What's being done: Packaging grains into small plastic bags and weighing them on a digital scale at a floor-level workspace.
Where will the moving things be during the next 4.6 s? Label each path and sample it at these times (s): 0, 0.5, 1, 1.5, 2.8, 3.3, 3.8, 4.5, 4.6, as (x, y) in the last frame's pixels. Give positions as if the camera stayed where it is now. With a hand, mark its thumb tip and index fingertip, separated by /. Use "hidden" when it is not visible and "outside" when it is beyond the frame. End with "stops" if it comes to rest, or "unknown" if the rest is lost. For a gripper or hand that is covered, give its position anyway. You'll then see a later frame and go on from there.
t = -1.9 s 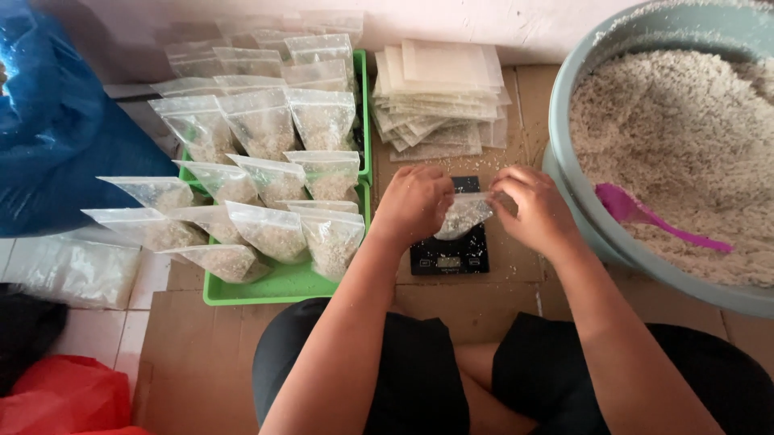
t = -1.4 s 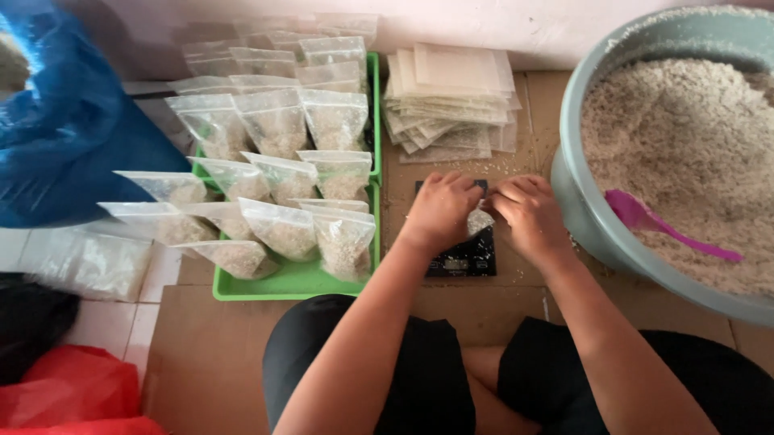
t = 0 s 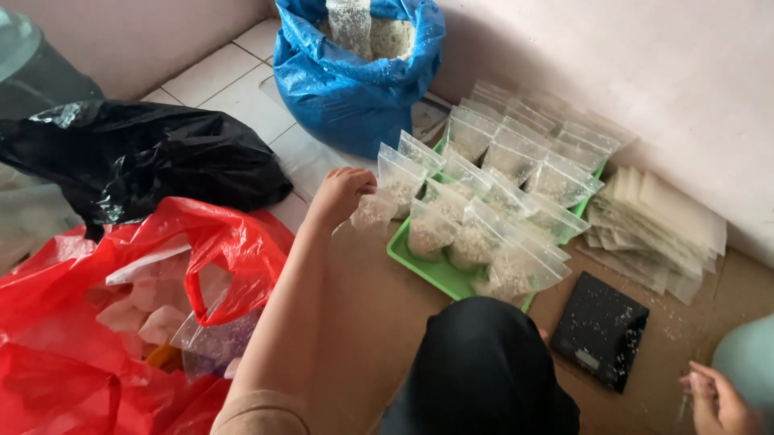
small clear zip bag: hidden hidden hidden hidden (730, 301) (720, 319) (722, 337) (760, 332) outside
left hand: (356, 194)/(370, 189) (371, 197)/(379, 185) (561, 227)/(572, 160) (618, 321)/(598, 289) (722, 358)/(734, 256) (711, 373)/(731, 275) (701, 373)/(736, 304) (757, 366)/(771, 296) outside
right hand: (699, 376)/(692, 363) (680, 372)/(677, 361) (636, 366)/(648, 351) (652, 332)/(673, 333) (742, 354)/(751, 356) (740, 351)/(748, 347) (756, 353)/(765, 347) outside outside

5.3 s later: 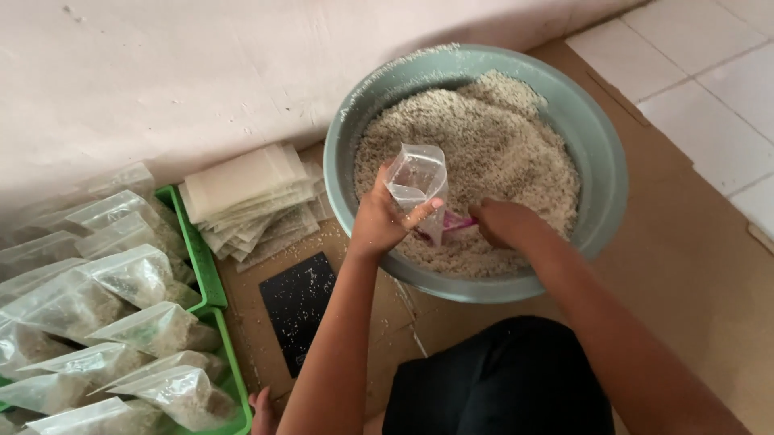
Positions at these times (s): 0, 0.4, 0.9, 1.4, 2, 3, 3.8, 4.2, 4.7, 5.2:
small clear zip bag: (417, 184) (402, 171) (406, 173) (411, 174) (404, 174) (423, 178) (424, 179) (421, 183) (418, 183) (416, 176)
magenta plastic spoon: (460, 222) (481, 202) (475, 237) (471, 235) (444, 251) (459, 234) (514, 134) (478, 143) (434, 140) (479, 187)
left hand: (442, 204)/(408, 163) (429, 201)/(387, 160) (431, 202)/(390, 158) (431, 205)/(394, 161) (433, 217)/(387, 159) (435, 218)/(402, 167) (436, 228)/(399, 163) (438, 222)/(394, 171) (430, 217)/(396, 173) (431, 214)/(393, 171)
right hand: (481, 224)/(475, 221) (501, 198)/(513, 206) (480, 226)/(488, 231) (472, 222)/(476, 207) (413, 198)/(412, 198) (467, 234)/(466, 228) (543, 122)/(572, 152) (501, 129)/(541, 140) (482, 122)/(491, 134) (502, 188)/(509, 196)

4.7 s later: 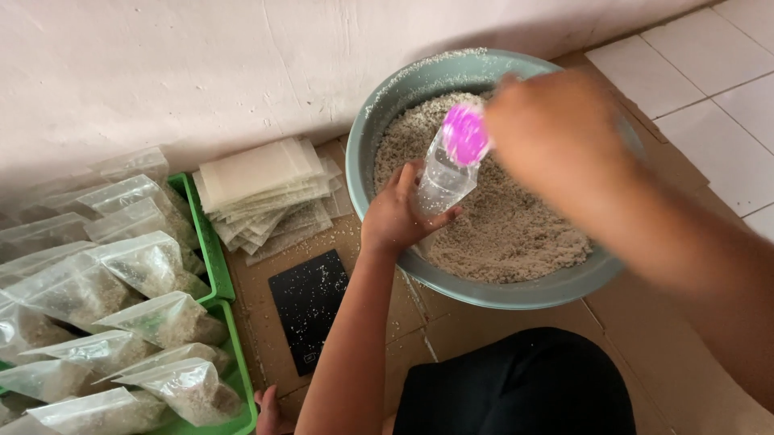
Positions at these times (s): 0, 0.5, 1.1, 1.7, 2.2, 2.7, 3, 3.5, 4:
magenta plastic spoon: (472, 133) (500, 188) (486, 210) (520, 131) (446, 146) (496, 162) (458, 208) (483, 208) (530, 128)
right hand: (525, 117)/(532, 130) (524, 190)/(531, 198) (497, 202)/(509, 220) (551, 111)/(560, 134) (502, 142)/(502, 154) (528, 164)/(536, 174) (466, 201)/(470, 211) (495, 206)/(495, 215) (555, 114)/(569, 136)

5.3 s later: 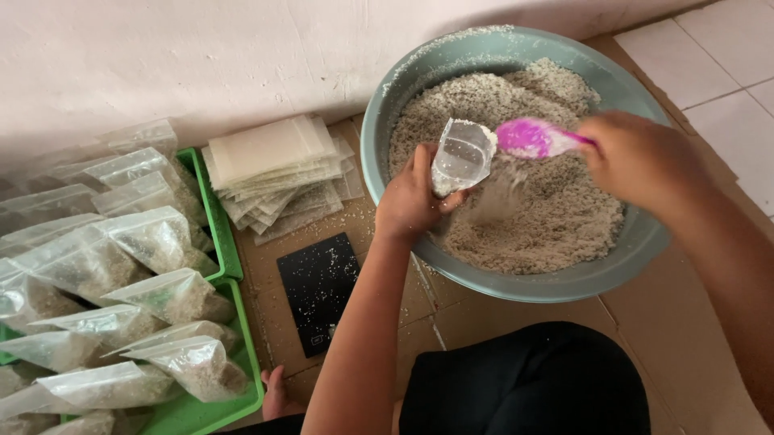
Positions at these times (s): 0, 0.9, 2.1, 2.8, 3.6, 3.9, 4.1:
small clear zip bag: (462, 158) (458, 158) (458, 157) (458, 157) (414, 137) (304, 285) (294, 304)
magenta plastic spoon: (544, 139) (510, 134) (539, 140) (513, 147) (477, 218) (505, 220) (505, 220)
left hand: (469, 194)/(436, 161) (468, 190)/(433, 158) (465, 190)/(435, 158) (465, 192)/(435, 154) (452, 167)/(396, 119) (344, 304)/(283, 241) (316, 318)/(273, 274)
right hand: (598, 147)/(593, 161) (552, 150)/(553, 161) (582, 152)/(577, 144) (540, 163)/(546, 167) (489, 191)/(496, 188) (410, 232)/(404, 231) (354, 285)/(342, 291)

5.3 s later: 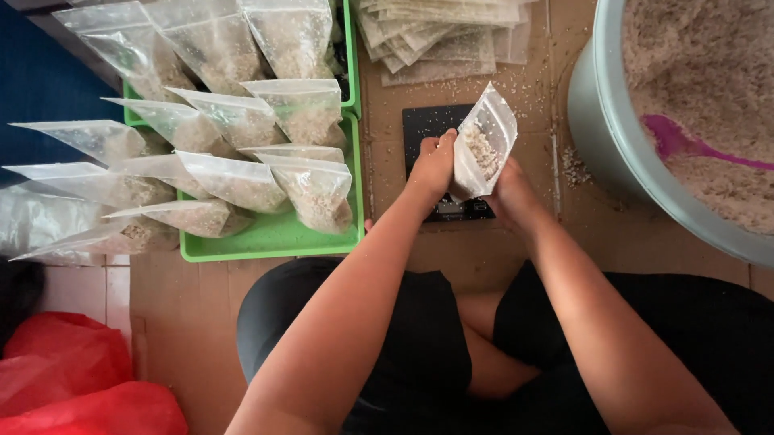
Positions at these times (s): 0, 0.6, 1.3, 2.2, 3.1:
small clear zip bag: (483, 145) (472, 150) (473, 151) (491, 148) (472, 158)
left hand: (453, 128)/(445, 145) (437, 144)/(438, 142) (425, 153)/(431, 128) (498, 200)/(472, 104) (531, 174)/(527, 100)
right hand: (484, 149)/(467, 150) (484, 149)/(473, 148) (504, 199)/(507, 156) (570, 150)/(561, 131) (679, 118)/(682, 105)

